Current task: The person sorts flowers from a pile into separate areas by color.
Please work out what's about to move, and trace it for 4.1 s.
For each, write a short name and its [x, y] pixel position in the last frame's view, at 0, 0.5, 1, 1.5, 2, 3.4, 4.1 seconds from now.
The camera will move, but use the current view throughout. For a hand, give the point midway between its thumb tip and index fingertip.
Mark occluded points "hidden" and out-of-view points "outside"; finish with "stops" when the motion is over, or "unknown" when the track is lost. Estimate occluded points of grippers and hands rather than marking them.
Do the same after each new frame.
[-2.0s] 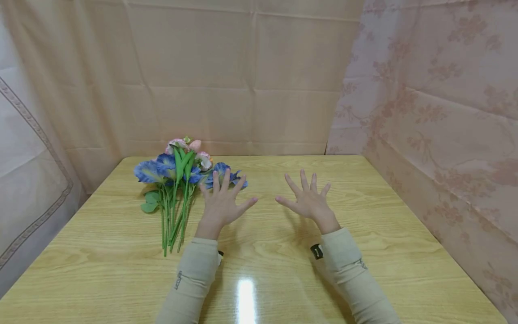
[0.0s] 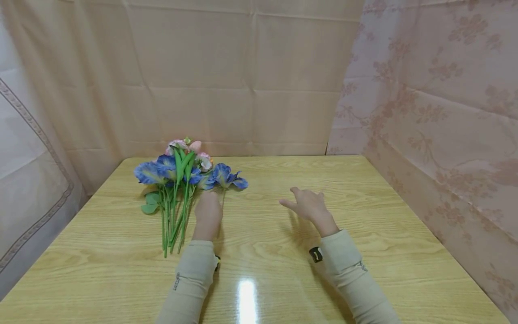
blue iris flower: [224, 181] [224, 181] [223, 181] [223, 181] [233, 166] [256, 153] [287, 146]
left hand: [216, 204] [218, 209] [220, 208] [220, 206] [226, 208] [263, 208] [264, 206]
right hand: [286, 195] [285, 200] [285, 203] [285, 204] [284, 205] [260, 213] [292, 201]

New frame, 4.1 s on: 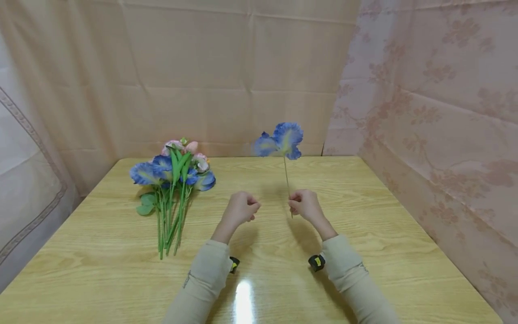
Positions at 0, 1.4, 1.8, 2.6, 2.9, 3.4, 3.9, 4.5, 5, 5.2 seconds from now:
blue iris flower: [284, 147] [332, 167] stops
left hand: [261, 207] [258, 211] [259, 211] [258, 212] [258, 212] [254, 209] [236, 196] [186, 194] [172, 206] [171, 209]
right hand: [289, 202] [351, 204] [352, 203] [349, 205] [339, 200] [316, 193] [297, 193] [295, 198] stops

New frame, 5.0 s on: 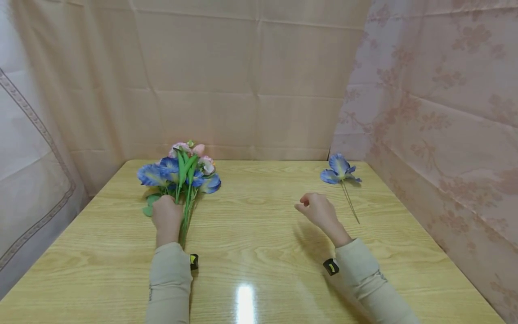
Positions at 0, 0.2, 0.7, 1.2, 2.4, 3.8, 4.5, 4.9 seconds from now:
pink tulip: [182, 174] [182, 174] [182, 174] [178, 171] [220, 165] [268, 174] [267, 172] [272, 172]
left hand: [178, 207] [177, 210] [175, 215] [174, 211] [220, 197] [267, 211] [269, 210] [272, 209]
right hand: [299, 204] [299, 205] [298, 206] [297, 206] [291, 210] [263, 228] [268, 227] [271, 227]

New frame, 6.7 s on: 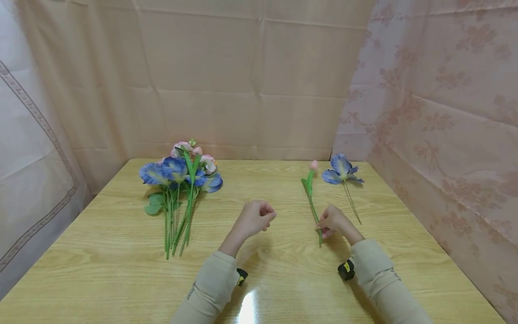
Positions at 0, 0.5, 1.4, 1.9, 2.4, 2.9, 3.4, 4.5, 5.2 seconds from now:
blue iris flower: [163, 175] [163, 175] [163, 175] [163, 175] [163, 175] [163, 175] [165, 175] [159, 171] [152, 153]
left hand: [276, 215] [276, 215] [266, 203] [218, 186] [174, 201] [170, 213] [172, 215] [171, 217] [168, 206]
right hand: [319, 227] [319, 226] [313, 225] [309, 226] [310, 227] [308, 227] stops

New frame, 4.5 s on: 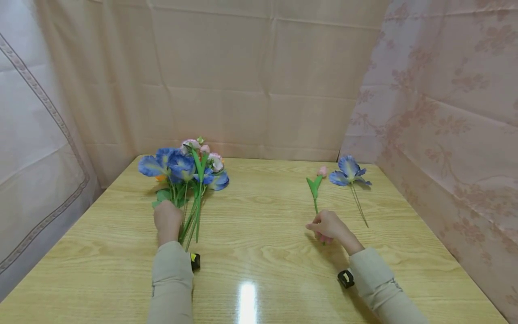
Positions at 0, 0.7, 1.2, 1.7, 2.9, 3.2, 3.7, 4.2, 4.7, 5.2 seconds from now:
blue iris flower: [168, 167] [161, 150] [193, 139] [237, 140] [277, 154] [278, 155] [313, 151] [341, 155] [343, 166] [342, 174]
left hand: [178, 214] [175, 203] [202, 190] [236, 196] [275, 213] [277, 214] [275, 211] [273, 213] stops
right hand: [311, 230] [311, 229] [310, 229] [305, 228] [274, 227] [277, 228] [310, 217] [336, 211] [342, 218] [340, 221]

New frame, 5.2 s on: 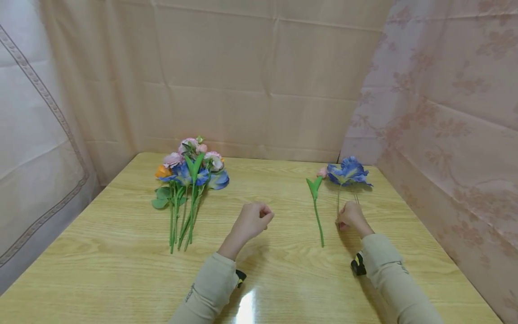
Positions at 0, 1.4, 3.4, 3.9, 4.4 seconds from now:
orange rose with leaves: [163, 194] [163, 194] [163, 194] [155, 180] [153, 172]
left hand: [274, 216] [221, 183] [168, 222] [165, 217] [166, 209]
right hand: [340, 222] [331, 218] [324, 222] stops

